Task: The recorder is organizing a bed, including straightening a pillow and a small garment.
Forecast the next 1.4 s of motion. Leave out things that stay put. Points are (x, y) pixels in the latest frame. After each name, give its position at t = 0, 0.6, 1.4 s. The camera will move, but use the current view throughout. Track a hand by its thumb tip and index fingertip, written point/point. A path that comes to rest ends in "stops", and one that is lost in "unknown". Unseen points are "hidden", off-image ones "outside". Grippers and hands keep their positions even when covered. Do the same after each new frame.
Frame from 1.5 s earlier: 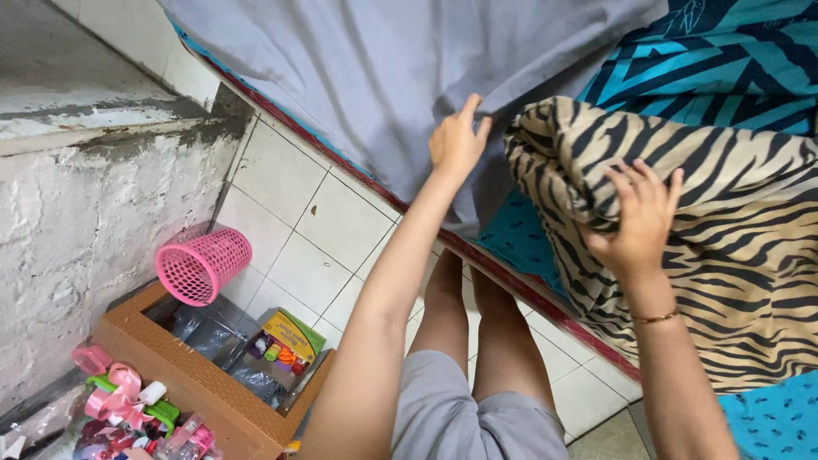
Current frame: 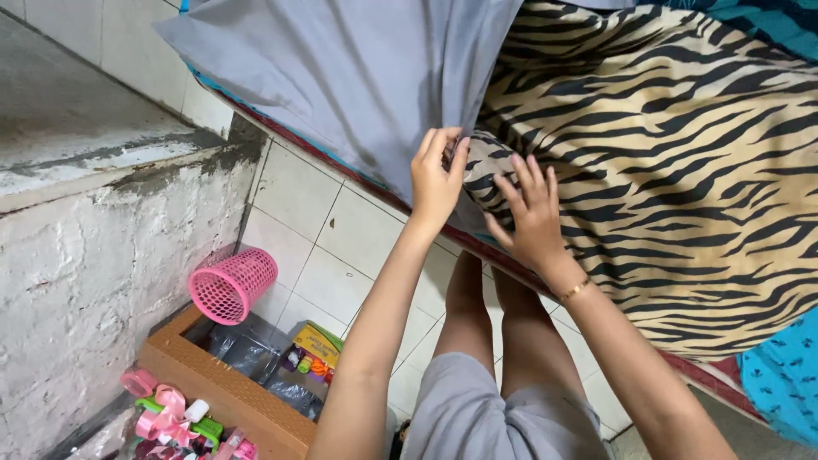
gray pillowcase: (371, 79) (380, 85) (413, 96)
tiger-striped pillow: (658, 176) (670, 190) (675, 199)
left hand: (467, 140)/(459, 133) (488, 164)/(485, 157) (514, 223)/(513, 219)
right hand: (488, 213)/(500, 172) (491, 213)/(482, 193) (504, 247)/(506, 216)

